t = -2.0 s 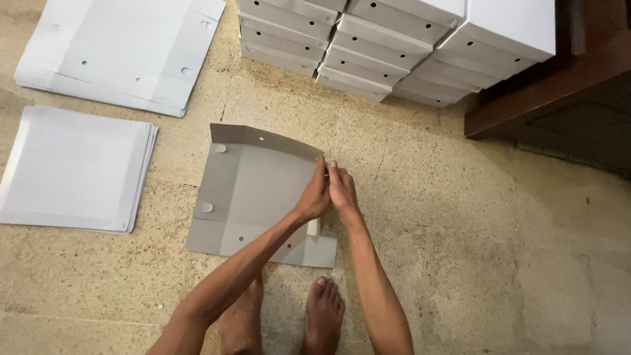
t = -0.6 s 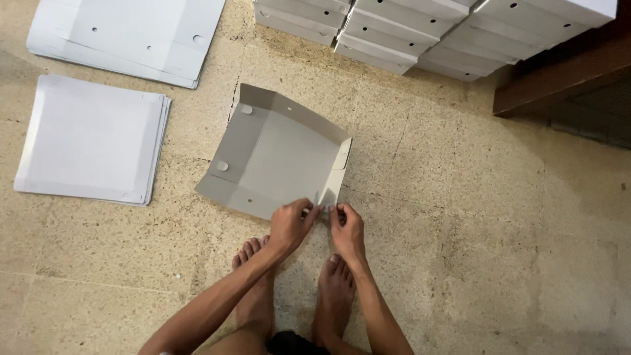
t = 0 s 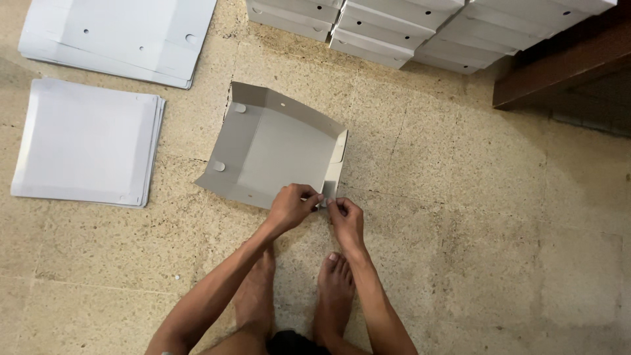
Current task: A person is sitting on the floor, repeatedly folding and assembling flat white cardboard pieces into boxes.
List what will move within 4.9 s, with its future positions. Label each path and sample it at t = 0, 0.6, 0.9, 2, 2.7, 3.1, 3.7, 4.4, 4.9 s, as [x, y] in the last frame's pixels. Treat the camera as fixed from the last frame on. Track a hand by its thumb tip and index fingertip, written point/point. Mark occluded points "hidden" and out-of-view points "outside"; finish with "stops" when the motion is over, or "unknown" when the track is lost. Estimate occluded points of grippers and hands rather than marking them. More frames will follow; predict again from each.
grey-and-white cardboard box: [278, 154] [279, 154] [278, 155] [275, 161] [272, 165] [268, 168] [275, 163] [301, 161] [301, 151]
left hand: [320, 198]/[320, 199] [318, 198]/[319, 200] [317, 198]/[319, 201] [321, 198]/[320, 201] [324, 203]/[323, 200] [322, 206]/[327, 199] [316, 222]/[321, 218] [274, 213]/[279, 217] [260, 195]/[265, 179]
right hand: [329, 200]/[327, 207] [324, 202]/[324, 210] [321, 201]/[322, 210] [323, 203]/[322, 207] [332, 198]/[324, 205] [328, 203]/[321, 208] [349, 200]/[344, 193] [338, 212]/[337, 211] [299, 240]/[300, 210]

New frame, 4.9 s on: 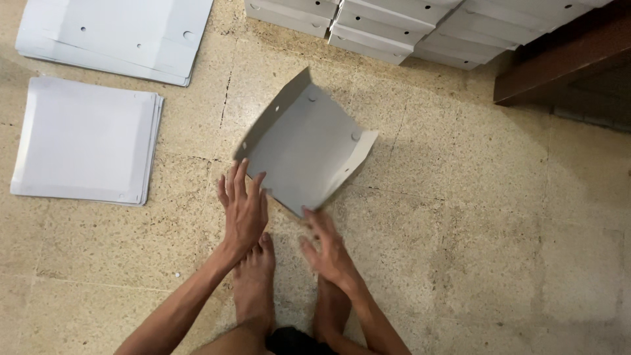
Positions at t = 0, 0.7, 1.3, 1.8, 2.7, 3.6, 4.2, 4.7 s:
grey-and-white cardboard box: [301, 148] [280, 148] [284, 151] [286, 154] [278, 158] [275, 156] stops
left hand: [260, 192]/[265, 177] [326, 201]/[320, 201] [306, 187]/[302, 194] [303, 191]/[298, 200] [310, 197]/[304, 204] [316, 194]/[318, 149] [309, 185]/[310, 145] [317, 184]/[308, 183]
right hand: [299, 237]/[301, 207] [334, 186]/[328, 190] [340, 175]/[344, 179] [351, 143]/[350, 138] [334, 151]/[339, 153] [326, 151]/[322, 151] [329, 196]/[339, 191] [317, 197]/[315, 196]

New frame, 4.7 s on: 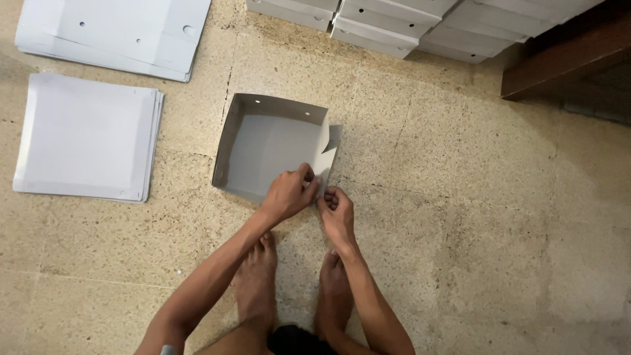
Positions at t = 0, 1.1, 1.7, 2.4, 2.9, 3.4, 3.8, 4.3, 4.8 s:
grey-and-white cardboard box: [272, 150] [270, 149] [266, 154] [264, 156] [263, 158] [264, 158] [266, 165] [263, 171] [264, 170]
left hand: [318, 182]/[309, 180] [312, 192]/[307, 194] [310, 193]/[309, 193] [311, 194]/[311, 188] [300, 196]/[307, 191] [304, 197]/[309, 190] [300, 160]/[301, 160] [316, 146]/[313, 138] [311, 145]/[312, 140]
right hand: [318, 194]/[316, 194] [308, 189]/[314, 190] [310, 192]/[314, 187] [311, 192]/[317, 190] [311, 196]/[309, 193] [303, 200]/[309, 205] [309, 201]/[311, 212] [322, 180]/[317, 194] [321, 143]/[318, 155]

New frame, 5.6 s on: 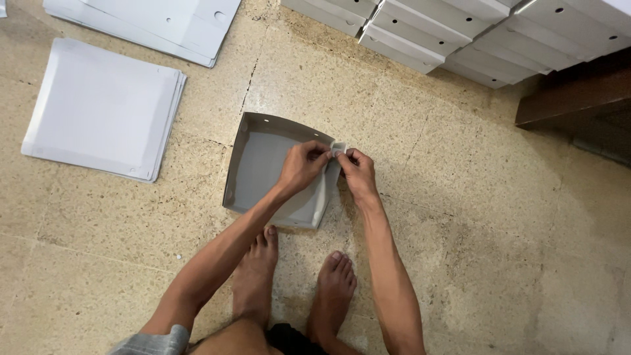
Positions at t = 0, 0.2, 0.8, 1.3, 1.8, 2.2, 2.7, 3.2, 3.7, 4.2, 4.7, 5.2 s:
grey-and-white cardboard box: [280, 171] [280, 172] [275, 178] [276, 178] [275, 179] [274, 179] [275, 179] [275, 177] [274, 178] [277, 176] [274, 178] [278, 157]
left hand: [332, 154]/[330, 150] [330, 157]/[330, 152] [329, 158]/[331, 152] [328, 160]/[329, 155] [329, 161]/[329, 158] [327, 162]/[327, 160] [329, 159]/[331, 162] [326, 166]/[331, 162] [329, 180]/[335, 162] [332, 180]/[340, 157] [334, 189]/[333, 150] [330, 180]/[330, 185]
right hand: [333, 152]/[336, 160] [332, 151]/[334, 159] [322, 157]/[328, 165] [327, 159]/[331, 164] [328, 163]/[331, 166] [321, 158]/[322, 164] [322, 159]/[323, 163] [322, 159]/[324, 167] [339, 163]/[334, 180] [340, 161]/[338, 174] [334, 158]/[329, 173] [364, 170]/[352, 166]

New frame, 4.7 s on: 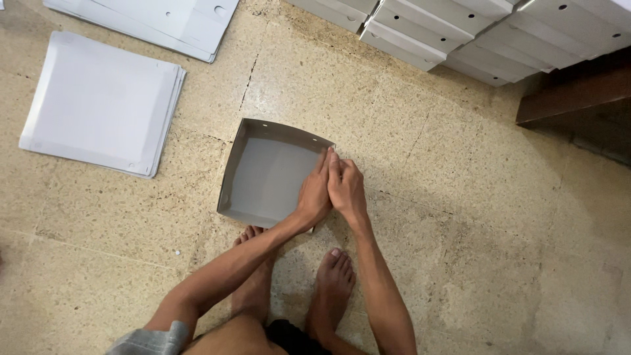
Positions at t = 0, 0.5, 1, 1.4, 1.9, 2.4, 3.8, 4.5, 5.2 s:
grey-and-white cardboard box: [274, 175] [278, 154] [291, 156] [293, 155] [295, 149] [296, 148] [310, 130] [317, 138] [321, 144]
left hand: [333, 187]/[333, 147] [330, 178]/[330, 182] [311, 201]/[319, 201] [310, 215]/[301, 191] [258, 190]/[248, 165] [259, 188]/[252, 165] [280, 175]/[266, 145] [283, 171]/[270, 146] [267, 169]/[265, 173]
right hand: [334, 155]/[329, 170] [364, 168]/[352, 164] [328, 214]/[342, 178] [318, 211]/[340, 184] [325, 199]/[333, 180] [324, 197]/[332, 178] [348, 179]/[350, 166] [352, 189]/[352, 180] [347, 191]/[356, 199]

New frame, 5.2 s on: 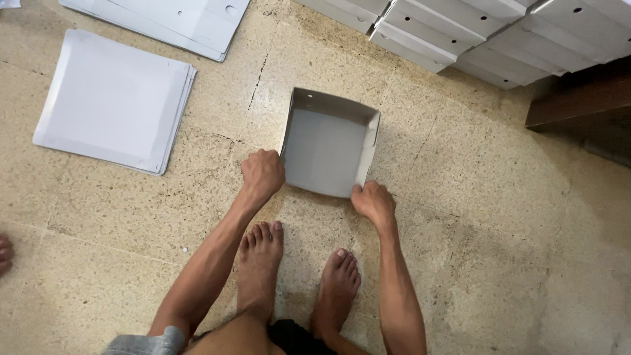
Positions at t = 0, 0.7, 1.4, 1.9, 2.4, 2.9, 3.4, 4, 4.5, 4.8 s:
grey-and-white cardboard box: [328, 144] [326, 163] [325, 165] [323, 201] [325, 201] [327, 197] [323, 175] [300, 86] [293, 80] [295, 79]
left hand: [275, 168]/[272, 172] [292, 123]/[296, 119] [295, 123]/[314, 109] [297, 154]/[311, 147] [302, 156]/[315, 150] [306, 148]/[297, 120] [289, 214]/[274, 172] [248, 123]/[232, 85] [190, 84]/[182, 62] [189, 77]/[173, 63]
right hand: [354, 191]/[362, 200] [372, 145]/[369, 155] [374, 146]/[378, 119] [371, 183]/[366, 170] [374, 184]/[368, 174] [373, 174]/[392, 157] [327, 229]/[361, 194] [310, 146]/[349, 112] [312, 180]/[355, 149] [304, 136]/[312, 126]

